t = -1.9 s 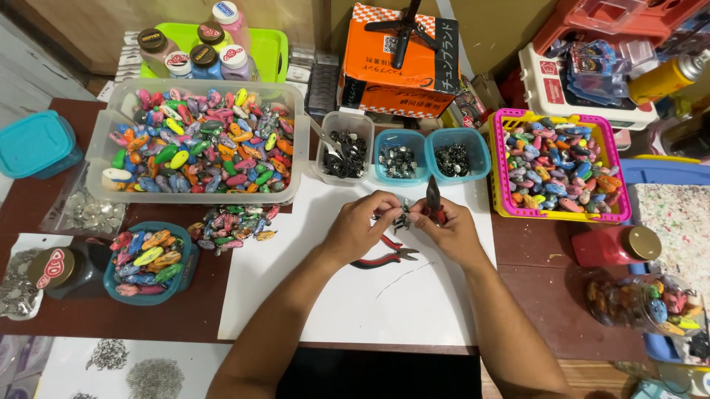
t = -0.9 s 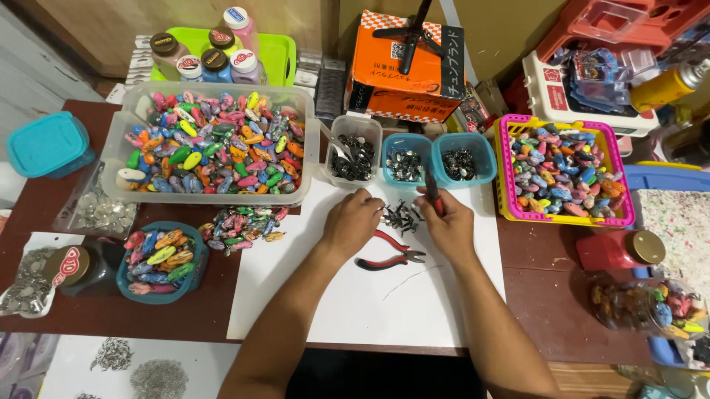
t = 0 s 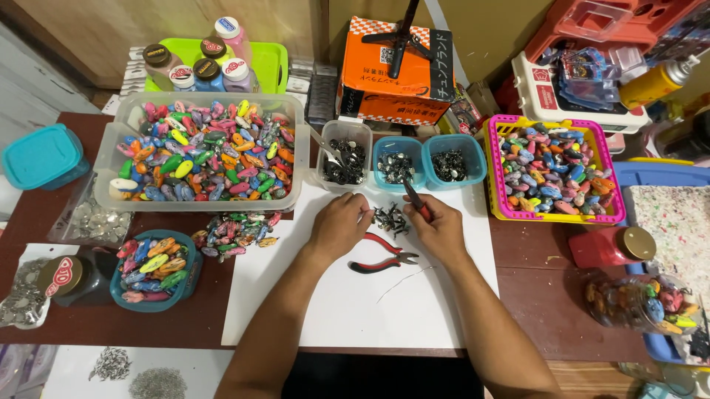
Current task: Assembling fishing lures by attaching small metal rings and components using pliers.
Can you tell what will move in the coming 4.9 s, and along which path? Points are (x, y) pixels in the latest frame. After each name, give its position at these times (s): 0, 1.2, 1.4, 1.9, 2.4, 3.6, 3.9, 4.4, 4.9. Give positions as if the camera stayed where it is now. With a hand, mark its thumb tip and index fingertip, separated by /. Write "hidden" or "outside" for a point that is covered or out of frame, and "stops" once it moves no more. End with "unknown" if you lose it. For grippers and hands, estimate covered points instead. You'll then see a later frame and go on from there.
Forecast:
left hand: (368, 215)/(364, 213) (388, 210)/(388, 205) (388, 210)/(388, 205) (389, 213)/(390, 200) (387, 208)/(391, 198) (383, 206)/(391, 199) (388, 213)/(394, 199) stops

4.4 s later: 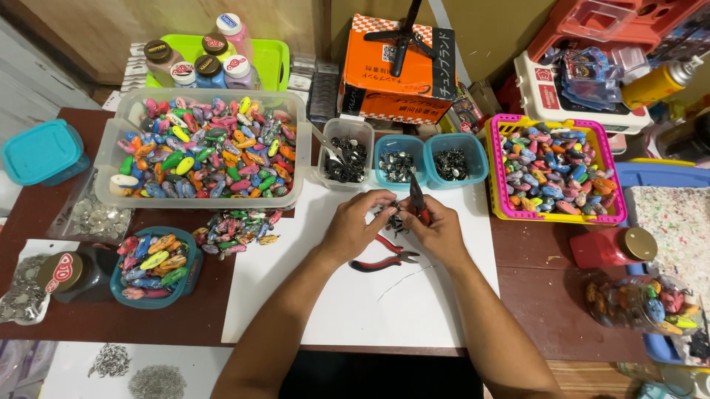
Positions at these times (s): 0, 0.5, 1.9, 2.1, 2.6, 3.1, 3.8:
right hand: (400, 214)/(402, 204) (402, 212)/(404, 202) (402, 214)/(403, 213) (401, 218)/(401, 219) stops

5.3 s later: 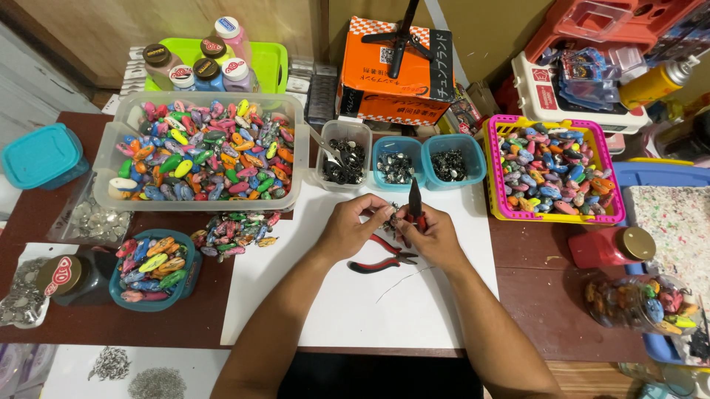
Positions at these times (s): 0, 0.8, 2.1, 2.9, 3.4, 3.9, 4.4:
red-handled needle-nose pliers: (416, 207) (419, 207) (442, 195) (445, 196) (437, 200) (433, 202) (439, 200)
pliers with curved red-and-black handles: (388, 258) (388, 258) (389, 255) (379, 211) (374, 211) stops
small dark metal clasp with ring: (395, 209) (395, 209) (414, 201) (416, 198) (409, 202) stops
left hand: (391, 211)/(392, 211) (391, 209)/(390, 208) (385, 279)/(379, 247) (374, 222)/(386, 211) (371, 218)/(378, 221) (376, 219)/(378, 220) (377, 215)/(377, 217)
right hand: (396, 223)/(396, 219) (398, 217)/(399, 216) (419, 206)/(421, 207) (423, 202)/(424, 203) (415, 207)/(416, 207) (409, 209)/(411, 210) (417, 206)/(416, 209)

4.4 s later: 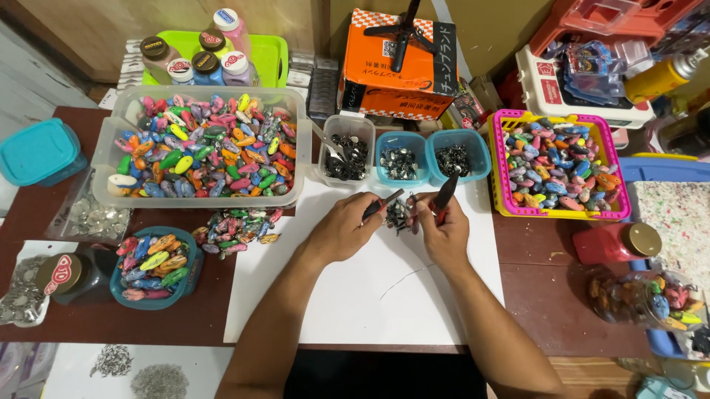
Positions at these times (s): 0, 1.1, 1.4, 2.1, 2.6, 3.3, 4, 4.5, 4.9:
red-handled needle-nose pliers: (443, 198) (439, 220) (432, 211) (393, 237) (396, 233) (395, 234) (399, 244) stops
pliers with curved red-and-black handles: (376, 206) (375, 216) (366, 211) (347, 206) (352, 205) (352, 204) (343, 205) stops
small dark metal clasp with ring: (412, 198) (404, 213) (399, 205) (376, 204) (384, 202) (383, 201) stops
left hand: (380, 213)/(380, 214) (383, 222)/(378, 223) (376, 216)/(367, 218) (357, 213)/(344, 214) (368, 209)/(351, 212) (370, 208)/(350, 206) (364, 209)/(342, 210) stops
right hand: (420, 204)/(420, 207) (414, 220)/(418, 222) (414, 224)/(414, 209) (401, 258)/(384, 217) (400, 247)/(390, 211) (398, 248)/(393, 210) (403, 256)/(391, 215) stops

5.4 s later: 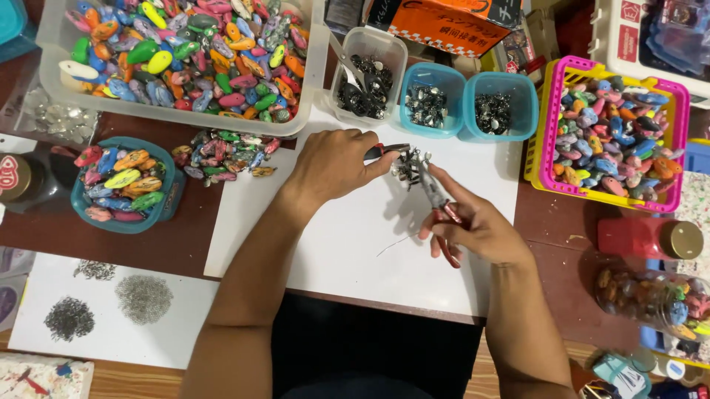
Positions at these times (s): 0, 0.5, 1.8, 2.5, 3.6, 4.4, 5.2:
red-handled needle-nose pliers: (440, 206) (484, 155) (500, 144) (470, 152) (456, 181) (432, 178) (456, 150)
pliers with curved red-and-black handles: (374, 152) (372, 149) (381, 206) stops
small dark metal clasp with ring: (408, 147) (408, 142) hidden (432, 151) (421, 157) (408, 152) (432, 160)
left hand: (394, 155)/(369, 152) (396, 151)/(371, 150) (413, 186)/(408, 168) (418, 172)/(429, 149) (421, 163)/(436, 149) (408, 158)/(427, 146) (427, 172)/(431, 150)
right hand: (435, 234)/(429, 166) (440, 161)/(454, 140) (474, 149)/(465, 156) (456, 164)/(456, 148) (452, 191)/(442, 172) (430, 194)/(430, 192) (435, 167)/(437, 166)

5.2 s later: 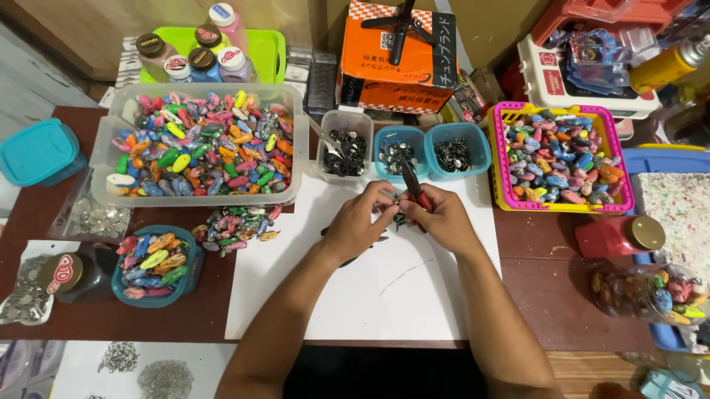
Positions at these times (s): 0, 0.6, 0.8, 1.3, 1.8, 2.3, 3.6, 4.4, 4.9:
red-handled needle-nose pliers: (415, 190) (432, 161) (432, 172) (415, 197) (415, 204) stops
right hand: (402, 206)/(403, 205) (415, 175)/(416, 162) (420, 188)/(418, 175) (402, 199)/(404, 190) (400, 204)/(401, 197) (401, 202)/(402, 198) stops

